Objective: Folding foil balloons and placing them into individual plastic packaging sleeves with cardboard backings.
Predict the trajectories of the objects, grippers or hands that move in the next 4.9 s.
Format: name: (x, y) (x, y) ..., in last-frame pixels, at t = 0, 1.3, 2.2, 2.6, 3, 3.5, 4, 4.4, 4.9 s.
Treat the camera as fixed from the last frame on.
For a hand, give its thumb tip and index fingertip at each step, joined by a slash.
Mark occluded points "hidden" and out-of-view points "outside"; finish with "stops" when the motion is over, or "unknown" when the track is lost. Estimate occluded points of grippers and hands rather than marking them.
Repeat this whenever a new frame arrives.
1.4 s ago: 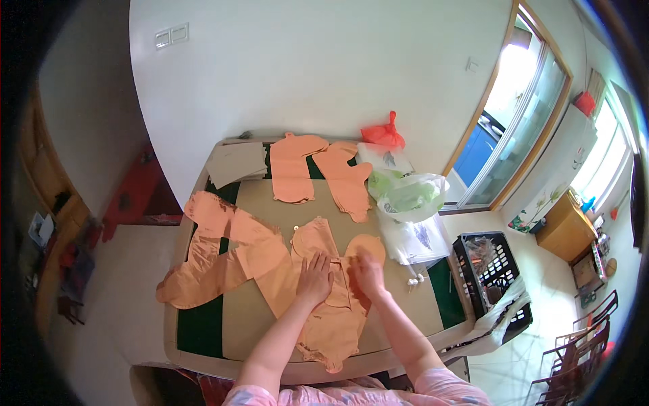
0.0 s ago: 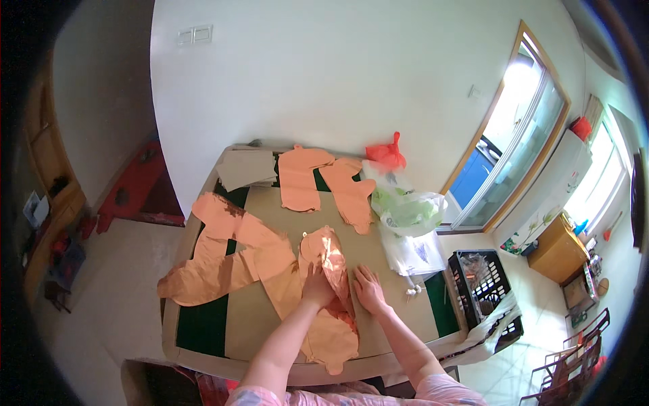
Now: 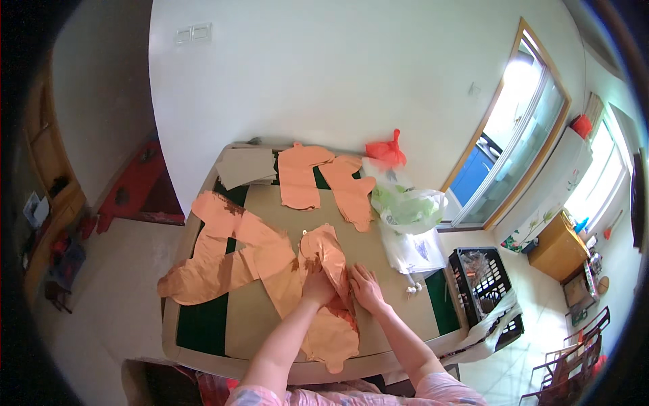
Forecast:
left hand: (335, 278)/(332, 262) (337, 297)/(331, 279) unknown
right hand: (355, 280)/(354, 266) (341, 279)/(338, 265) (340, 251)/(335, 240) (338, 249)/(334, 237) (363, 321)/(347, 309) (376, 350)/(358, 337) (343, 285)/(342, 269) (340, 286)/(341, 270) (337, 284)/(338, 269)

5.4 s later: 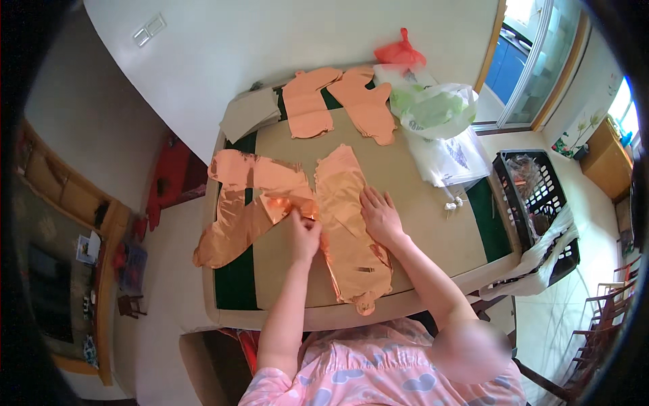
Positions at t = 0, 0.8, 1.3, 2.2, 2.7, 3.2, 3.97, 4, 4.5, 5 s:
left hand: (318, 221)/(300, 204) (350, 218)/(339, 198) (350, 216)/(339, 197) (335, 280)/(332, 257) (352, 310)/(357, 292) (344, 298)/(347, 280) (333, 233)/(327, 213) (333, 237)/(327, 217) (336, 293)/(331, 262) (335, 255)/(324, 226)

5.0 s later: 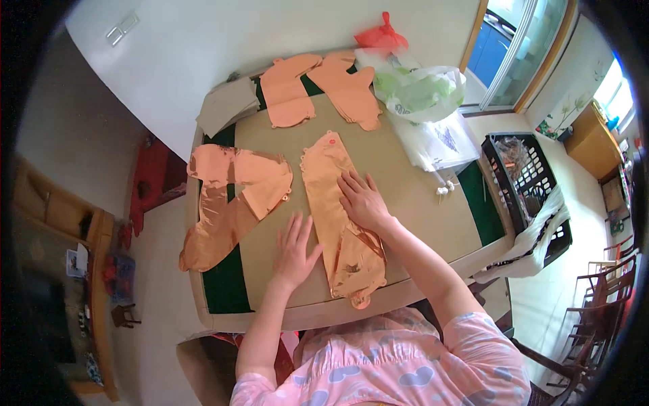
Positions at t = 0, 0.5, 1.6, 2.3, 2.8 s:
grey cardboard sheet: (227, 105) (227, 105) (227, 105) (225, 106) (332, 213)
left hand: (325, 248)/(311, 218) (341, 224)/(332, 201) (217, 139)/(216, 131) (207, 130)/(206, 128) (301, 249)/(303, 239)
right hand: (344, 198)/(343, 178) (344, 194)/(343, 175) (368, 182)/(363, 170) (368, 182)/(363, 171) (369, 199)/(369, 180)

